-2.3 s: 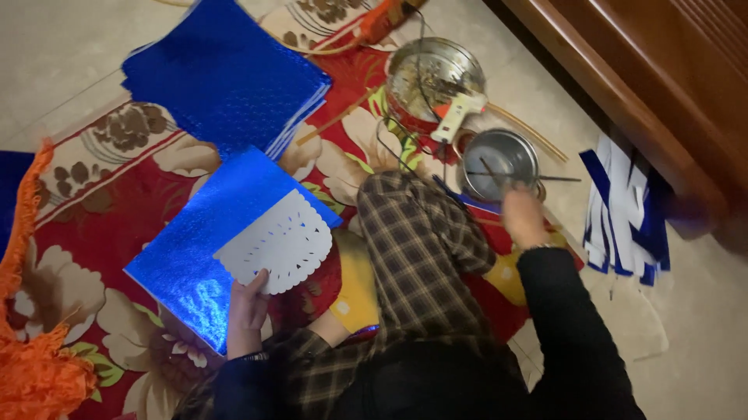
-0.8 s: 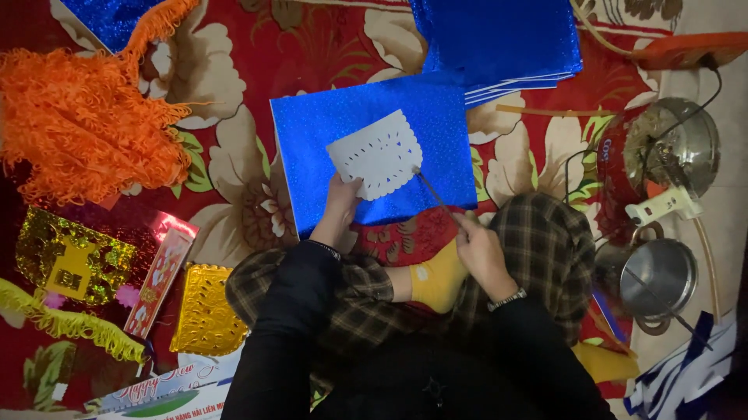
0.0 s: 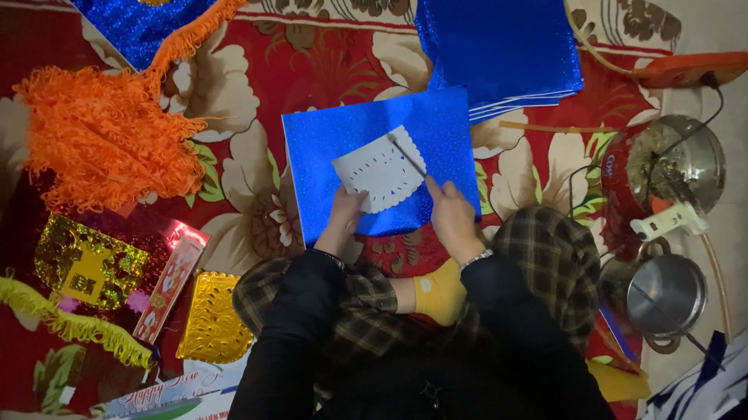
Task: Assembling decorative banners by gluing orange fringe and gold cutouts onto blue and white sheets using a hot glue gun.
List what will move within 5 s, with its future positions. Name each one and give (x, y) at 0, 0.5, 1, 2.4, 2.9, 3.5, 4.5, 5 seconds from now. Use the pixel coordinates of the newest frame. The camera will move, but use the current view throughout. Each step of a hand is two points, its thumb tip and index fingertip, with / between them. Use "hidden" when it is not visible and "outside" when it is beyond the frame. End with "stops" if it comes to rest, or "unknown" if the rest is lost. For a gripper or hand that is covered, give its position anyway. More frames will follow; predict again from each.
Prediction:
gold foil cutout with white back: (381, 170) (379, 170) (380, 169) (365, 158) (375, 165) (381, 168) (397, 170) (391, 171)
thin glue spreading stick: (410, 161) (371, 182) (362, 193) (399, 218) (425, 195) hidden hidden (413, 194)
left hand: (364, 189)/(351, 177) (341, 185)/(332, 166) (327, 170)/(333, 162) (346, 183)/(338, 175) (351, 189)/(343, 181) (355, 187)/(347, 178) (371, 186)/(366, 180) (364, 188)/(357, 180)
right hand: (439, 203)/(429, 177) (403, 221)/(389, 198) (401, 228)/(383, 210) (432, 251)/(417, 233) (443, 236)/(436, 223) (517, 243)/(520, 233) (654, 329)/(645, 319) (443, 233)/(438, 222)

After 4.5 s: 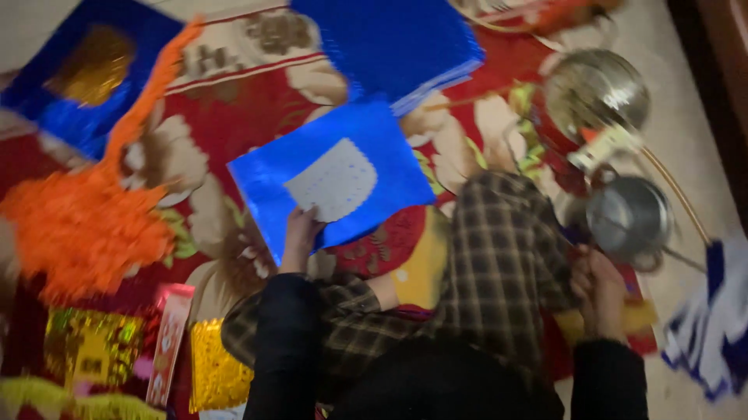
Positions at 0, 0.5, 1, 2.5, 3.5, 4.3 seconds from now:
thin glue spreading stick: hidden (339, 201) (353, 197) (385, 200) hidden hidden
left hand: (312, 204)/(308, 200) (302, 208)/(297, 203) (298, 211)/(294, 207) (301, 212)/(299, 204) (337, 209)/(329, 198) (300, 213)/(299, 209)
right hand: (591, 254)/(583, 247) (381, 226)/(376, 217) (385, 225)/(383, 220) (415, 219)/(417, 216) (379, 217)/(385, 203) (360, 179)/(361, 177)

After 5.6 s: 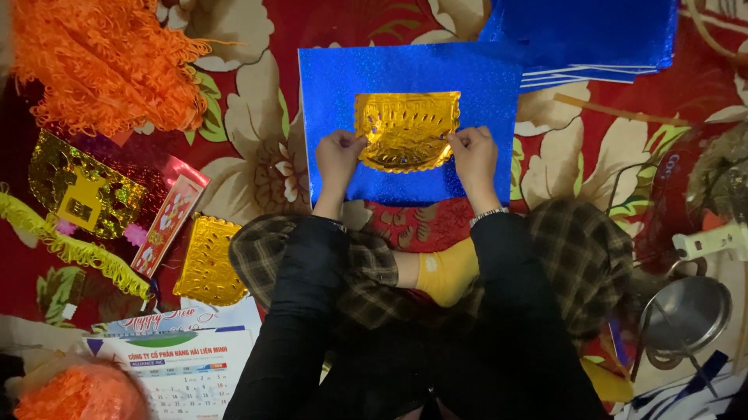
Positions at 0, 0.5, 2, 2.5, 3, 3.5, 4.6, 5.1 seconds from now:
gold foil cutout with white back: (407, 131) (409, 129) (408, 133) (408, 131) (409, 131) (406, 131) (403, 129) (430, 105)
blue foil sheet: (409, 125) (409, 125) (409, 125) (409, 125) (409, 125) (409, 125) (404, 126) (431, 102)
left hand: (365, 141)/(355, 143) (368, 140)/(359, 146) (367, 143)/(357, 149) (367, 142)/(358, 148) (374, 136)/(367, 110) (401, 141)/(378, 105) (325, 167)/(304, 160) (335, 161)/(330, 154)
right hand: (452, 135)/(453, 143) (456, 130)/(457, 141) (452, 136)/(457, 146) (453, 135)/(458, 145) (449, 132)/(450, 115) (414, 136)/(436, 99) (499, 157)/(510, 159) (530, 151)/(533, 147)

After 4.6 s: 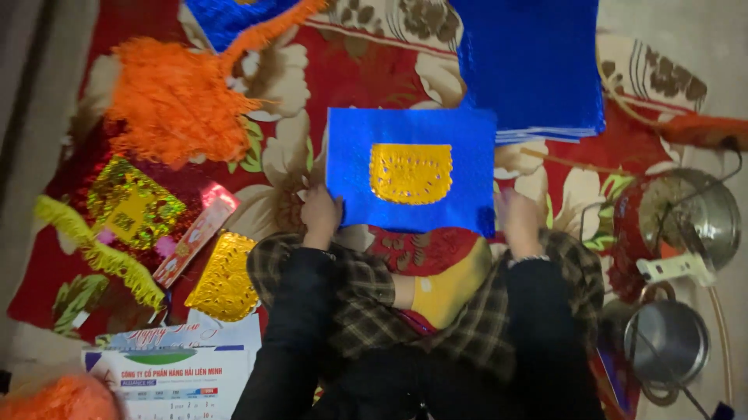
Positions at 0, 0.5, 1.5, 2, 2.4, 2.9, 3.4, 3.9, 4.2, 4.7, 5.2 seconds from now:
gold foil cutout with white back: (410, 173) (433, 155) (425, 132) (429, 115) (434, 92) stops
blue foil sheet: (411, 170) (434, 152) (425, 128) (429, 112) (429, 93) stops
stack of blue foil sheets: (529, 64) (529, 64) (582, 48) (599, 26) stops
white hot glue gun: (680, 266) (680, 266) (680, 266) (680, 266) (680, 266) (680, 266) (680, 266) (706, 231) (742, 227) outside (492, 95)
left hand: (344, 198)/(327, 192) (353, 191)/(350, 186) (357, 174)/(353, 165) (353, 172)/(345, 157) (350, 160)/(349, 159) (351, 139)/(339, 141) (369, 132)/(357, 133) (365, 140)/(361, 141) (366, 138)/(363, 139) (515, 194)/(525, 180) (502, 148)/(499, 135)
right hand: (489, 197)/(498, 200) (513, 190)/(516, 189) (592, 106)/(620, 107) (478, 176)/(472, 158) (475, 190)/(480, 174) (641, 333)/(641, 338) (735, 352)/(723, 345) (687, 221)/(697, 243) (711, 221)/(735, 233) (728, 209)/(719, 198) (536, 193)/(549, 174)

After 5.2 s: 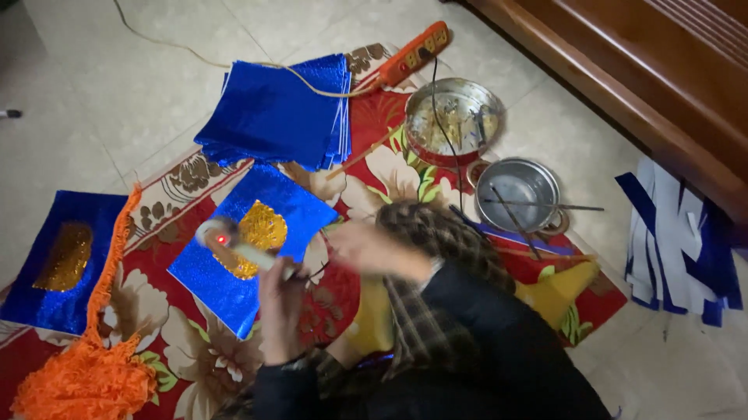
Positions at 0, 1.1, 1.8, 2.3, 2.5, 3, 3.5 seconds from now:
white hot glue gun: (234, 245) (157, 288) (220, 289) (311, 253) (331, 240) (330, 238) (301, 279)
left hand: (280, 260)/(275, 253) (224, 300)/(208, 285) (288, 309)/(261, 297) (336, 321)/(321, 302) (245, 332)/(243, 328) (218, 342)/(213, 344) (283, 312)/(274, 298)
right hand: (338, 255)/(327, 239) (502, 161)/(500, 163) (444, 173)/(442, 169) (307, 288)/(310, 283) (328, 270)/(331, 266) (329, 261)/(326, 245) (321, 302)/(304, 295)

